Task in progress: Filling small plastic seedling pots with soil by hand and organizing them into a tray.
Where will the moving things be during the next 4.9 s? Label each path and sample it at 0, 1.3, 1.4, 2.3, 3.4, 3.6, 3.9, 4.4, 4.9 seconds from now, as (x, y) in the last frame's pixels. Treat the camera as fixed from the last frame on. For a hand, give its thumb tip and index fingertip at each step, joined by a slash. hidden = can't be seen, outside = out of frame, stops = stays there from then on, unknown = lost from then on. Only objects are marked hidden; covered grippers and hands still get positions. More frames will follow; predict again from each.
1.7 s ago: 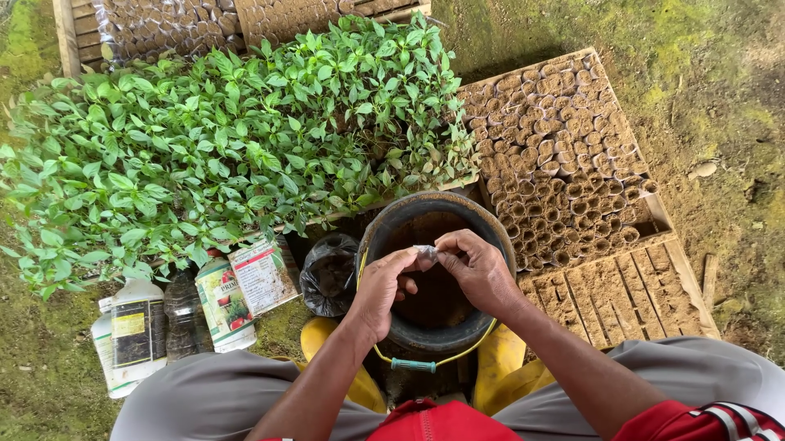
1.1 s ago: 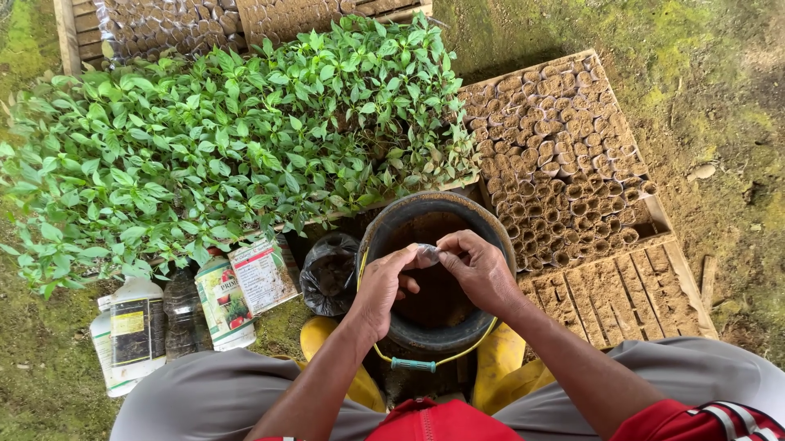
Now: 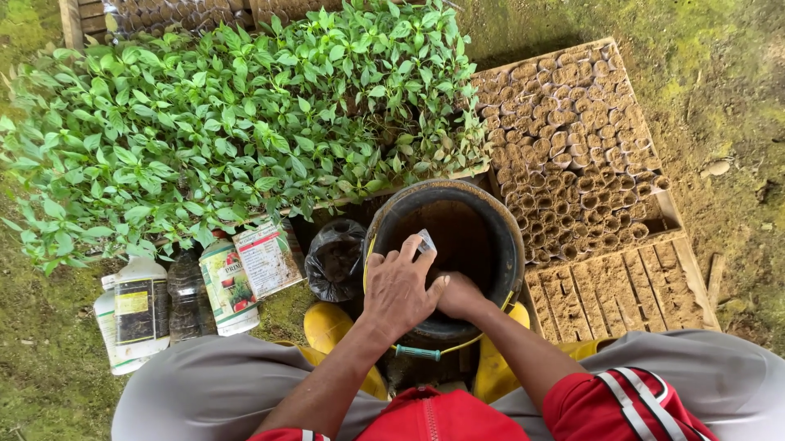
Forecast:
small clear plastic seedling pot: (424, 243) (435, 257) (435, 258) (419, 252) (427, 254) (425, 251) stops
left hand: (444, 279)/(431, 254) (432, 288)/(435, 269) (432, 288)/(435, 268) (418, 274)/(424, 249) (441, 274)/(438, 257) (441, 266)/(438, 248) (437, 260)/(435, 241) (438, 264)/(435, 244) (430, 261)/(430, 240)
right hand: (434, 283)/(439, 291) (456, 209)/(458, 243) (455, 211)/(460, 247) (421, 265)/(414, 235) (428, 266)/(418, 251) (446, 250)/(418, 238) (456, 244)/(425, 240) (442, 252)/(433, 250) (450, 241)/(416, 242)

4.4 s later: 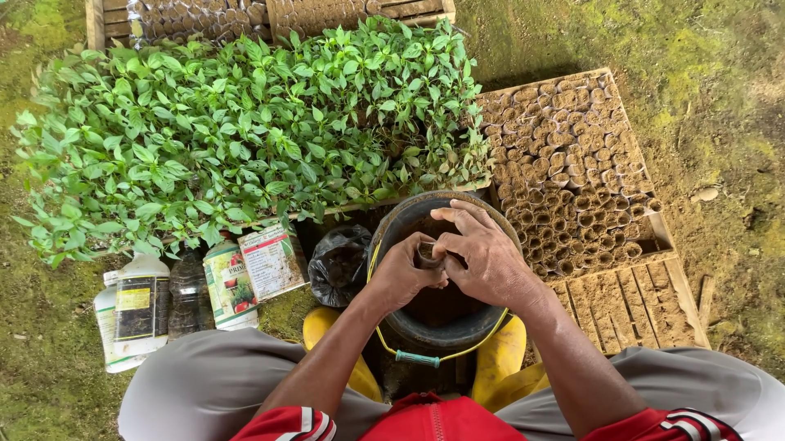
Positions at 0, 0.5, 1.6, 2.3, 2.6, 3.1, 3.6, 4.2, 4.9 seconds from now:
small clear plastic seedling pot: (427, 255) (427, 255) (427, 257) (439, 267) (438, 268) (427, 253) (427, 257) (431, 254) (443, 248)
left hand: (443, 272)/(441, 253) (436, 268)/(437, 248) (436, 274)/(439, 247) (442, 279)/(441, 256) (444, 279)/(443, 264) (432, 266)/(432, 243) (434, 270)/(434, 248) (435, 260)/(438, 239) (441, 260)/(434, 213)
right hand: (450, 259)/(442, 257) (458, 248)/(426, 249) (439, 263)/(437, 275) (466, 204)/(462, 241) (462, 210)/(467, 253) (463, 252)/(436, 249) (448, 255)/(438, 255) (439, 252)/(441, 245) (449, 241)/(440, 231)

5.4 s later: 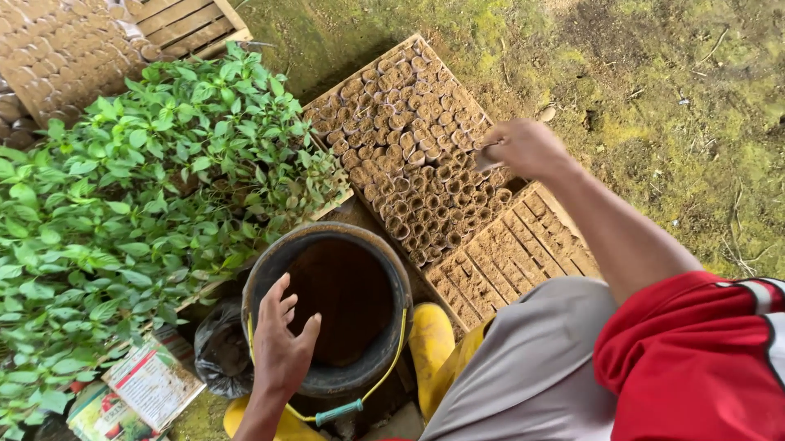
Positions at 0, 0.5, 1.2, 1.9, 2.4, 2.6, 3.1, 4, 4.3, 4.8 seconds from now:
small clear plastic seedling pot: (488, 158) (511, 164) (500, 164) stops
small clear plastic seedling pot: hidden hidden hidden hidden hidden hidden hidden hidden (247, 332) (307, 322)
left hand: (316, 322)/(285, 279) (304, 327)/(278, 295) (307, 328)/(285, 295) (314, 329)/(286, 291) (292, 354)/(277, 322) (245, 353)/(240, 332) (234, 359)/(235, 349) (216, 349)/(225, 364) (236, 352)/(243, 355) (292, 345)/(301, 339)
right hand: (483, 154)/(480, 162) (526, 166)/(514, 156) (503, 166)/(502, 170) (514, 161)/(516, 171) (442, 168)/(428, 144) (382, 211)/(372, 181) (368, 271)/(361, 249) (372, 266)/(366, 236) (360, 278)/(354, 249) (318, 316)/(317, 314)

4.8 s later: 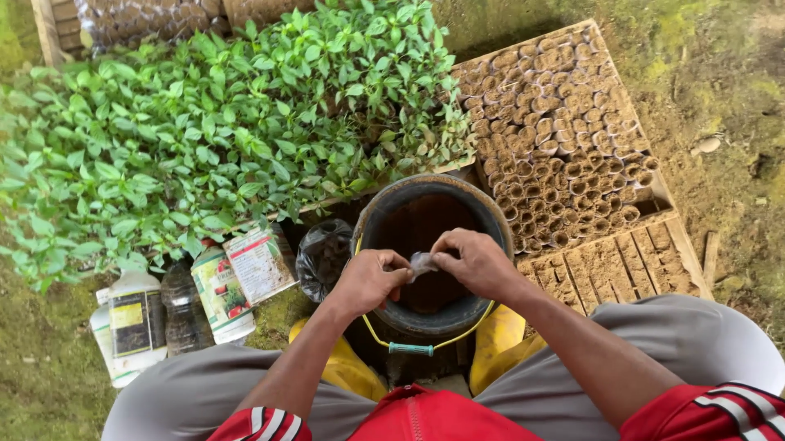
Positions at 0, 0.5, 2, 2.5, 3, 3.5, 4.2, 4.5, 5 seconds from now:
small clear plastic seedling pot: (422, 262) (431, 254) (435, 247) (433, 248) (427, 240) (431, 242) (429, 248) stops
left hand: (404, 276)/(410, 276) (419, 258)/(420, 260) (423, 255)/(425, 255) (420, 254)/(421, 250) (424, 245)/(425, 244) (430, 248)/(433, 248) (426, 248)/(424, 245) (422, 251)/(421, 251) (405, 248)/(404, 247)
right hand: (436, 260)/(433, 259) (442, 253)/(439, 259) (446, 237)/(441, 247) (441, 241)/(438, 245) (434, 241)/(430, 258) (440, 241)/(432, 260) (436, 250)/(436, 264) (436, 251)/(435, 267) (445, 245)/(439, 260)

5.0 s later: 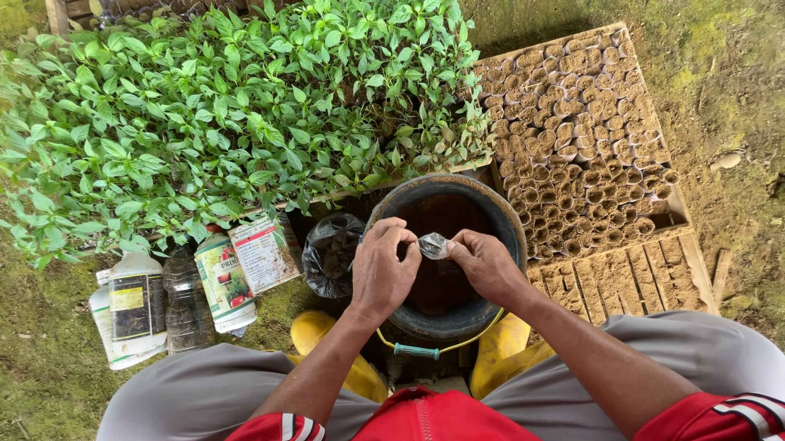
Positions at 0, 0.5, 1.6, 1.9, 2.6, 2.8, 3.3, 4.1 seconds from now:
small clear plastic seedling pot: (433, 246) (435, 247) (439, 256) (439, 250) (439, 248) (434, 249) (421, 234) (422, 240)
left hand: (414, 247)/(412, 246) (416, 260)/(427, 251) (436, 266)/(441, 248) (434, 265)/(439, 241) (436, 266)/(437, 240) (435, 268)/(436, 242) (430, 265)/(428, 242) (417, 271)/(427, 248)
right hand: (454, 245)/(447, 261) (453, 244)/(447, 258) (453, 251)/(448, 263) (464, 255)/(450, 233) (448, 261)/(446, 259) (451, 261)/(446, 254) (473, 263)/(473, 253) (422, 273)/(419, 279)

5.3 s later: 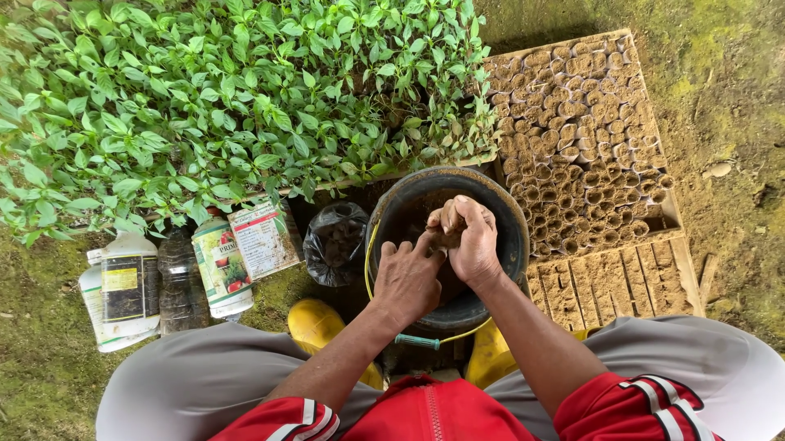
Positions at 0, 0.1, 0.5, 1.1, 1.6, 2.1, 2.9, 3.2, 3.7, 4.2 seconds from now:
small clear plastic seedling pot: (438, 243) (438, 243) (434, 240) (431, 229) (424, 241) (421, 237) (421, 242) (422, 245) (416, 235) (420, 238)
left hand: (424, 278)/(438, 258) (424, 277)/(438, 258) (423, 270)/(432, 251) (413, 258)/(412, 224) (443, 260)/(437, 244) (434, 252)/(437, 238) (432, 257)/(434, 243) (433, 258)/(433, 244) (429, 250)/(427, 232) (431, 252)/(431, 232)
right hand: (459, 199)/(456, 229) (456, 200)/(453, 232) (455, 239)/(439, 206) (424, 243)/(423, 222) (426, 253)/(418, 234) (458, 238)/(428, 237) (455, 239)/(428, 244) (464, 232)/(427, 240) (449, 280)/(459, 284) (461, 219)/(453, 239)

